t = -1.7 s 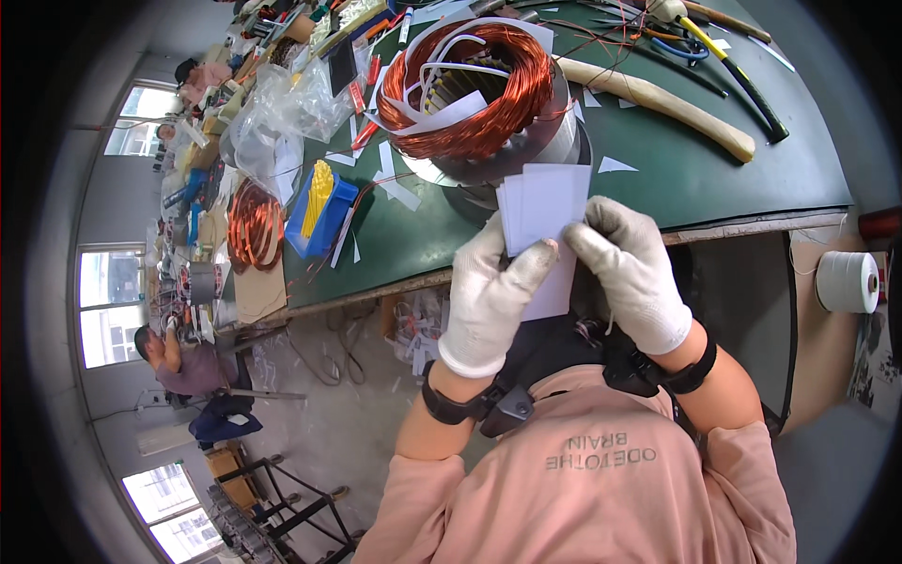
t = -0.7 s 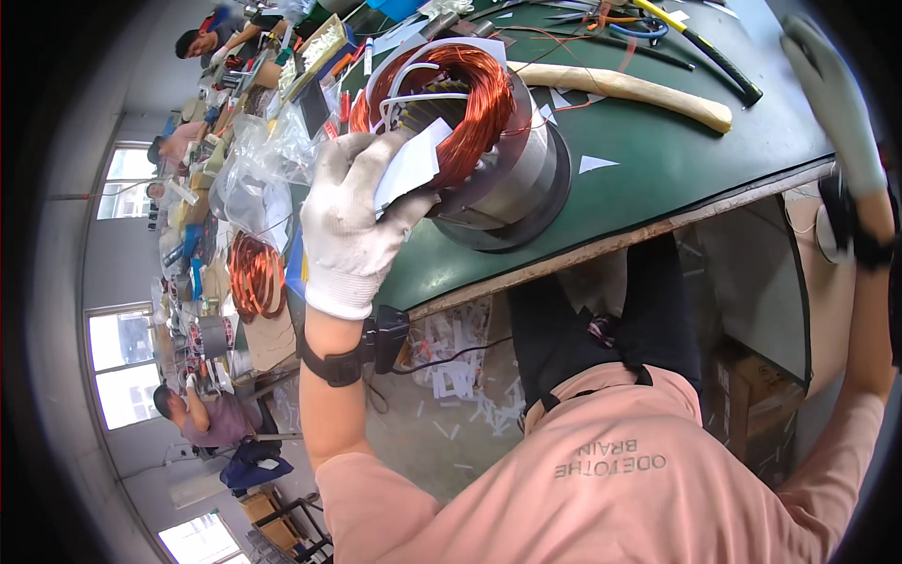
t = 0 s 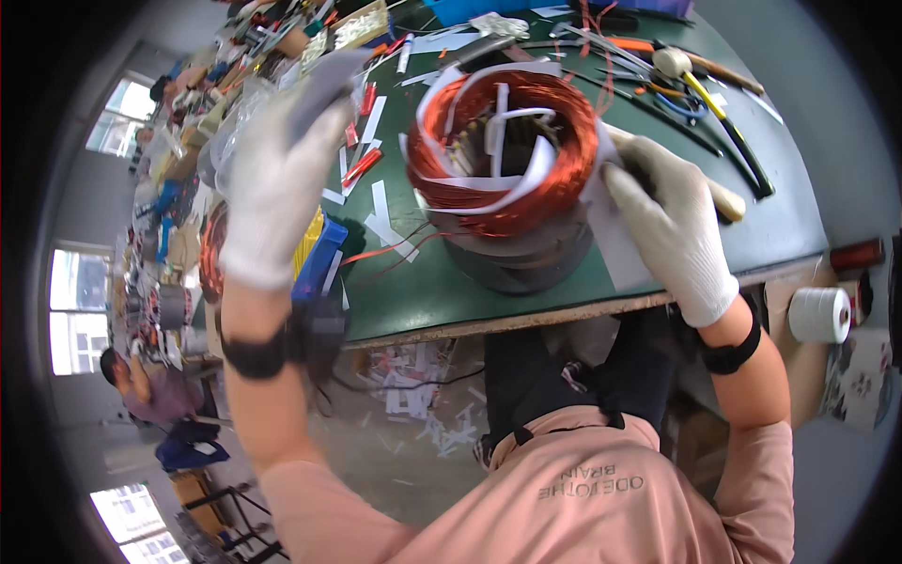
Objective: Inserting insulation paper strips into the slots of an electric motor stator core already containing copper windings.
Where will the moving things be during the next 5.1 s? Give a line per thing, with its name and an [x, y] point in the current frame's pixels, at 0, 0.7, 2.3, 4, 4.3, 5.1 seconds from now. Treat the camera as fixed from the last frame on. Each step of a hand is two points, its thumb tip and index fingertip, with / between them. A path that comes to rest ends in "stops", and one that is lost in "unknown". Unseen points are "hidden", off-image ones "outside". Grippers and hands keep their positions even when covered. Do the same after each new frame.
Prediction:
stator core with copper windings: [505, 169] [559, 180] [587, 178] [629, 180] [617, 185] [593, 177]
stack of white insulation papers: [327, 87] [506, 42] [501, 32] hidden hidden [506, 32]
white insulation paper strip: [612, 211] [664, 236] hidden [613, 30] [613, 59] [611, 42]
left hand: [367, 104]/[375, 84] [486, 76]/[491, 84] [506, 106]/[504, 97] unknown
right hand: [621, 176]/[608, 158] [657, 148]/[655, 147] [634, 111]/[628, 102] [647, 92]/[638, 79] [634, 115]/[624, 105] [640, 90]/[627, 68]

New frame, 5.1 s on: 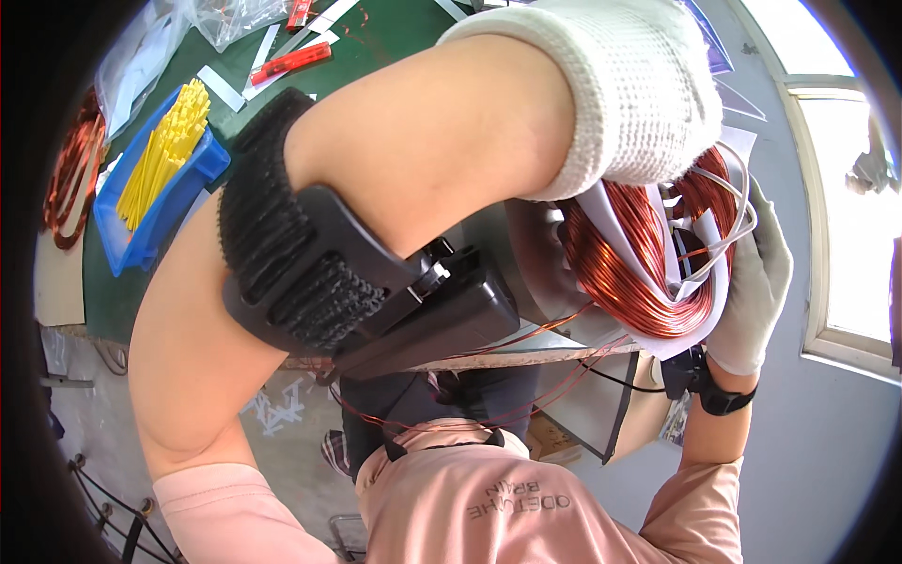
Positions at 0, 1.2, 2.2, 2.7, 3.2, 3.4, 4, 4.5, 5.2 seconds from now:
stator core with copper windings: [627, 243] [627, 238] [591, 199] [597, 213] [587, 208] [604, 218] [627, 234] [646, 218] [594, 210]
stack of white insulation papers: [738, 102] [732, 99] [816, 104] [740, 148] [772, 56] [781, 101] [789, 148] [789, 141] [758, 120]
white insulation paper strip: [736, 152] hidden [702, 265] [705, 202] [700, 136] [700, 132] hidden hidden hidden
left hand: [654, 139]/[636, 115] [661, 131]/[644, 105] [788, 99]/[746, 76] [687, 124]/[680, 107] [723, 92]/[685, 87] [736, 91]/[698, 103] [667, 131]/[653, 119] [675, 118]/[662, 106] [721, 132]/[679, 120]
right hand: [733, 213]/[720, 173] [718, 230]/[697, 207] [708, 210]/[695, 176] [709, 203]/[689, 167] [722, 193]/[704, 145] [720, 177]/[698, 137] [728, 201]/[703, 158] [733, 201]/[714, 154] [718, 167]/[688, 123]

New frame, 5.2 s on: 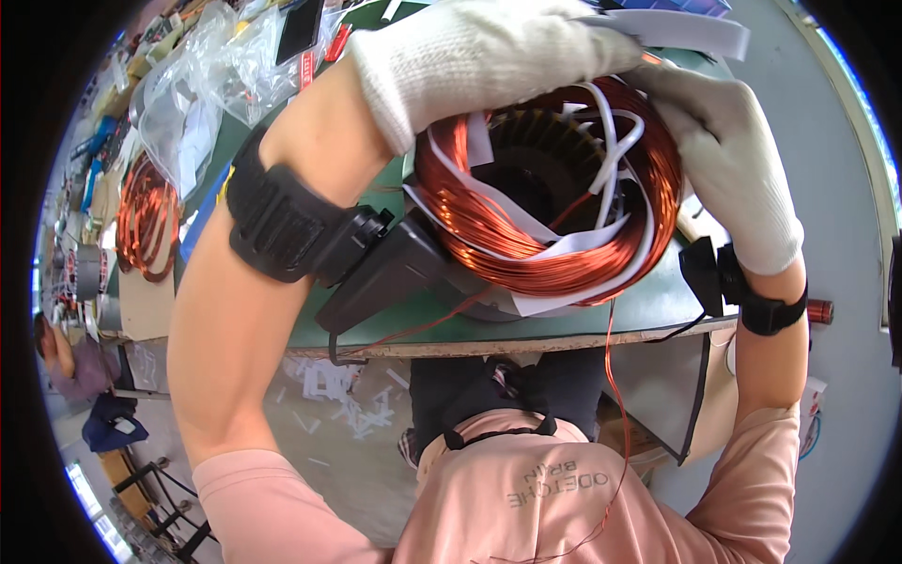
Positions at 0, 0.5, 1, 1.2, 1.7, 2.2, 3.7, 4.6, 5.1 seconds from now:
stator core with copper windings: [543, 190] [525, 192] [522, 183] [523, 175] [523, 217] [517, 187] [533, 190] [546, 205] [540, 190]
stack of white insulation papers: [674, 31] [641, 38] outside outside [621, 115] [575, 68] [614, 74] [641, 91] [617, 75]
white insulation paper strip: hidden [621, 89] [647, 195] [649, 181] [636, 188] [644, 183] hidden hidden hidden
left hand: [627, 65]/[600, 74] [597, 72]/[584, 78] outside/[552, 7] [493, 17]/[510, 7] [549, 114]/[592, 83] [544, 77]/[529, 64] [563, 77]/[552, 65] [579, 79]/[565, 59] [594, 87]/[574, 65]
right hand: [672, 105]/[626, 73] [679, 120]/[633, 76] [662, 136]/[624, 90] [641, 80]/[631, 72] [612, 93]/[614, 87] [614, 81]/[609, 59] [664, 139]/[660, 154] [658, 197]/[635, 186] [680, 110]/[665, 113]

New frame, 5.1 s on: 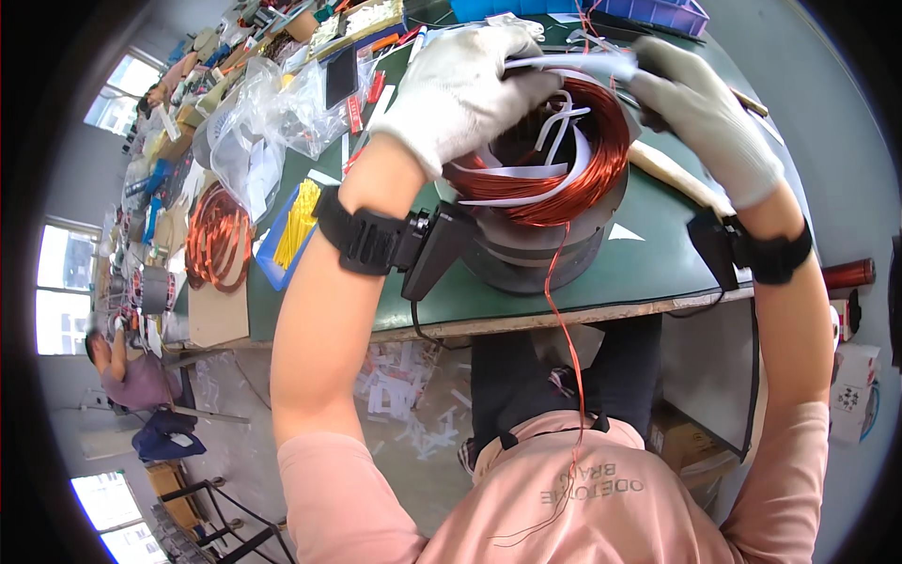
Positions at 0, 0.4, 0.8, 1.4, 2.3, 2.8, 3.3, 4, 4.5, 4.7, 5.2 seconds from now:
stator core with copper windings: [543, 169] [526, 167] [524, 165] [519, 148] [519, 148] [519, 148] [519, 148] [519, 148] [518, 134] [516, 150] [509, 154]
stack of white insulation papers: [571, 63] [530, 54] [511, 65] [415, 33] [562, 230] [531, 175] [236, 196] hidden hidden hidden hidden
white insulation paper strip: hidden hidden hidden hidden [652, 236] [623, 195] [618, 287] [644, 280] [629, 189] [616, 182] [601, 191]
left hand: [553, 77]/[540, 66] [517, 76]/[530, 50] [514, 81]/[532, 57] [427, 64]/[413, 92] [596, 272]/[582, 270] [538, 173]/[515, 140] [245, 214]/[249, 207] [265, 141]/[257, 130] [561, 180]/[563, 121] [552, 200]/[553, 150] [534, 217]/[526, 156]
right hand: [631, 76]/[625, 84] [560, 68]/[561, 82] [533, 65]/[543, 62] [632, 237]/[632, 221] [666, 233]/[635, 235] [654, 188]/[626, 190] [635, 278]/[625, 274] [653, 269]/[659, 258] [648, 205]/[645, 219] [626, 203]/[633, 210] [613, 218]/[627, 223]

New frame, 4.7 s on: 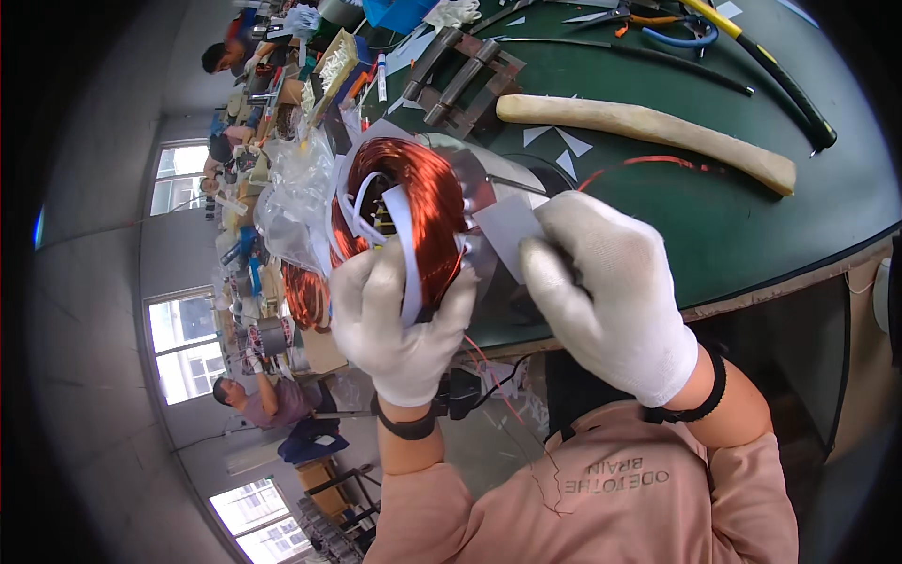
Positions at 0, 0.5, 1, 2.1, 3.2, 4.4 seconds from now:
stator core with copper windings: [423, 219] [427, 219] [415, 210] [511, 211] [524, 204] [507, 212]
white insulation paper strip: [509, 233] [477, 264] [477, 167] [568, 121] [540, 116] [489, 42]
left hand: [463, 265]/[414, 240] [455, 286]/[395, 257] [479, 288]/[423, 216] [413, 128]/[429, 106] [455, 65]/[455, 42] [392, 151]/[384, 120]
right hand: [527, 256]/[547, 256] [508, 285]/[524, 288] [501, 170]/[512, 163] [534, 116]/[537, 88] [489, 92]/[483, 83] [508, 81]/[508, 45]

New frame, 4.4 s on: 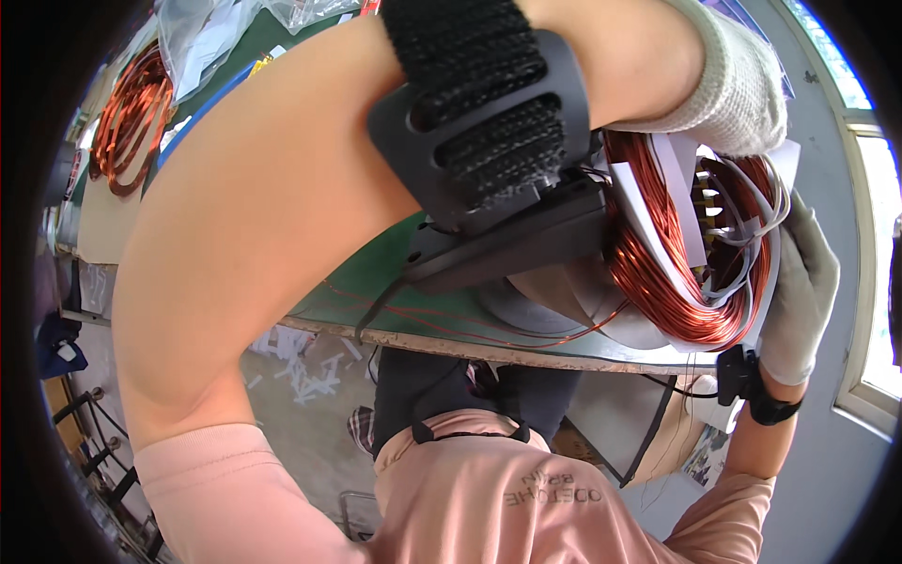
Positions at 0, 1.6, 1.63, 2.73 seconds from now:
stator core with copper windings: [669, 247] [636, 228] [636, 227] [675, 241]
white insulation paper strip: [779, 190] [748, 239] [751, 239] [775, 275]
left hand: [701, 124]/[711, 98] [741, 139]/[741, 137] [741, 139]/[740, 138] [729, 131]/[753, 132]
right hand: [774, 222]/[763, 184] [770, 213]/[754, 159] [769, 214]/[754, 163] [762, 269]/[748, 253]

